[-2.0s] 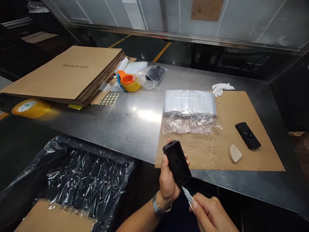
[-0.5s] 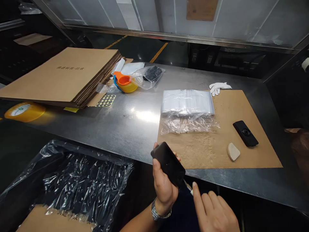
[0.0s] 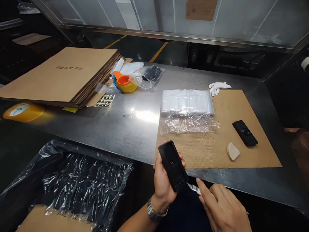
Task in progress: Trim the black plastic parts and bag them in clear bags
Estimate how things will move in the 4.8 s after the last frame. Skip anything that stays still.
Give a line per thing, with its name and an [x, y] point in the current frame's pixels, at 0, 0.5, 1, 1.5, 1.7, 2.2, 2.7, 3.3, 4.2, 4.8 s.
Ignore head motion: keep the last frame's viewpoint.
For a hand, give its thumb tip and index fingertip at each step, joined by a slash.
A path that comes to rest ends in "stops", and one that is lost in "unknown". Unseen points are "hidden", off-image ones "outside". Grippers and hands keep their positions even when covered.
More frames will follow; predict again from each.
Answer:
black plastic shell: [173, 166] [173, 166] [173, 167] [174, 168] [175, 167] [178, 168] [180, 168] [178, 163] [183, 164] [188, 173]
cream-handled craft knife: [197, 190] [197, 190] [197, 191] [197, 191] [196, 192] [198, 191] [198, 190] [216, 204] [220, 159] [220, 159]
left hand: [163, 153]/[170, 143] [162, 153]/[168, 142] [162, 154]/[166, 143] [161, 156]/[165, 143] [164, 153]/[168, 143] [169, 152]/[174, 145] [171, 152]/[174, 144] [169, 149]/[176, 141] [176, 148]/[191, 159] [185, 155]/[195, 160]
right hand: [203, 196]/[198, 180] [203, 197]/[198, 182] [205, 196]/[198, 182] [206, 197]/[199, 182] [205, 196]/[198, 181] [207, 194]/[203, 193] [205, 194]/[205, 198] [204, 183]/[200, 197] [196, 177]/[195, 179] [196, 165]/[201, 173]

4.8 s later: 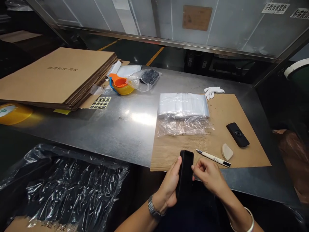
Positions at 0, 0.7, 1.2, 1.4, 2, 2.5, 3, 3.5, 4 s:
black plastic shell: [185, 174] [185, 177] [186, 181] [188, 189] [185, 178] [185, 179] [185, 157] [190, 149] [189, 161]
small clear plastic bag: hidden hidden hidden hidden hidden hidden [189, 128] [191, 129] [196, 141]
left hand: [182, 156]/[191, 161] [186, 161]/[196, 170] [188, 165]/[199, 177] [187, 166]/[199, 184] [179, 159]/[192, 169] [183, 161]/[197, 175] [186, 148]/[186, 143] [187, 146]/[184, 135] [192, 135]/[193, 137]
right hand: [192, 166]/[197, 173] [179, 198]/[186, 194] [182, 191]/[191, 190] [190, 175]/[193, 172] [192, 186]/[195, 158] [201, 151]/[196, 155] [196, 132]/[193, 131] [197, 130]/[198, 134] [186, 154]/[181, 153]

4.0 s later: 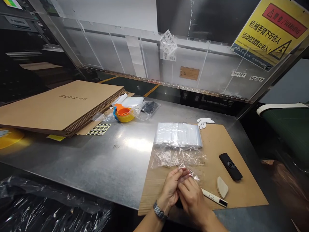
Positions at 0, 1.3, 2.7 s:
black plastic shell: [180, 202] [180, 202] [182, 215]
small clear plastic bag: [189, 175] [186, 184] [179, 183]
left hand: [186, 168]/[187, 170] [178, 186]/[178, 192] [169, 194]/[177, 187]
right hand: [180, 190]/[175, 189] [191, 184]/[195, 190] [190, 214]/[188, 224]

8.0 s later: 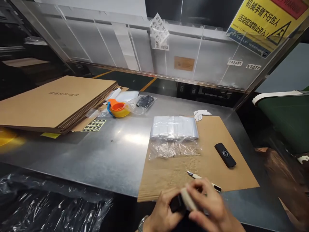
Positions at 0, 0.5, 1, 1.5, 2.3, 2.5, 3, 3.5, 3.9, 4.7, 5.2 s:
black plastic shell: [178, 204] [175, 218] [175, 223] [177, 225] [173, 199] [178, 211] [182, 198] [175, 206] [166, 198] [186, 225] [186, 228]
beige wedge sponge: [188, 200] [187, 211] [178, 222] [181, 225] [186, 201] [187, 196] [179, 206] [179, 229] [196, 203] [211, 169] [211, 169]
left hand: [186, 207]/[185, 209] [185, 222]/[185, 222] [184, 224]/outside [185, 229]/outside [164, 177]/[176, 170] [173, 184]/[184, 182] [172, 183]/[184, 180] [173, 180]/[181, 193] [164, 178]/[170, 174] [189, 227]/[192, 211] [188, 230]/[192, 215]
right hand: [193, 213]/[186, 186] [186, 227]/[176, 201] outside/[176, 206] outside/[177, 208] unknown

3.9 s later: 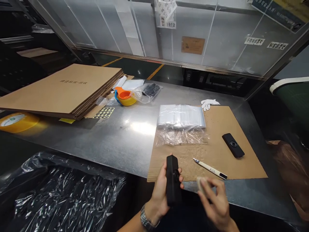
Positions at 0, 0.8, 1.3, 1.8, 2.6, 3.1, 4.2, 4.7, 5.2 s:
black plastic shell: [173, 180] [192, 204] [193, 205] [180, 190] [174, 174] [170, 172] hidden [157, 173] [152, 176]
cream-handled craft knife: [210, 168] [210, 168] [210, 168] [207, 166] [197, 197] [184, 210] [182, 212] [180, 205] [175, 205]
beige wedge sponge: [202, 187] [219, 158] stops
left hand: [172, 162]/[178, 160] [197, 207]/[200, 194] [196, 209]/[199, 197] [178, 170]/[191, 182] [166, 160]/[181, 167] [161, 160]/[177, 166] unknown
right hand: [204, 190]/[202, 179] [199, 190]/[195, 185] [199, 192]/[199, 194] [206, 168]/[204, 166] [196, 196]/[194, 207] [181, 205]/[182, 225] [177, 210]/[180, 228] [184, 213]/[177, 201] [184, 209]/[177, 198]

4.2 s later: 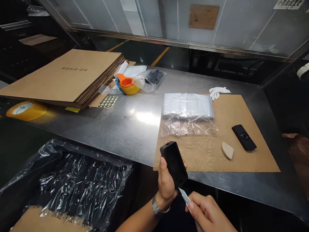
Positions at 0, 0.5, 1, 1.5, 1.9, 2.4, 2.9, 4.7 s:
black plastic shell: hidden [163, 165] [158, 170] [159, 171] [169, 164] [172, 167] [172, 168] hidden
cream-handled craft knife: [190, 206] [188, 199] [183, 199] [184, 198] [202, 190] [196, 192] [196, 192] [200, 212]
right hand: [185, 202]/[188, 219] [192, 205]/[184, 193] [192, 201]/[184, 190] [196, 202]/[187, 190] [204, 195]/[198, 187] [200, 199]/[197, 182] [201, 198]/[196, 182] [196, 196]/[193, 215]

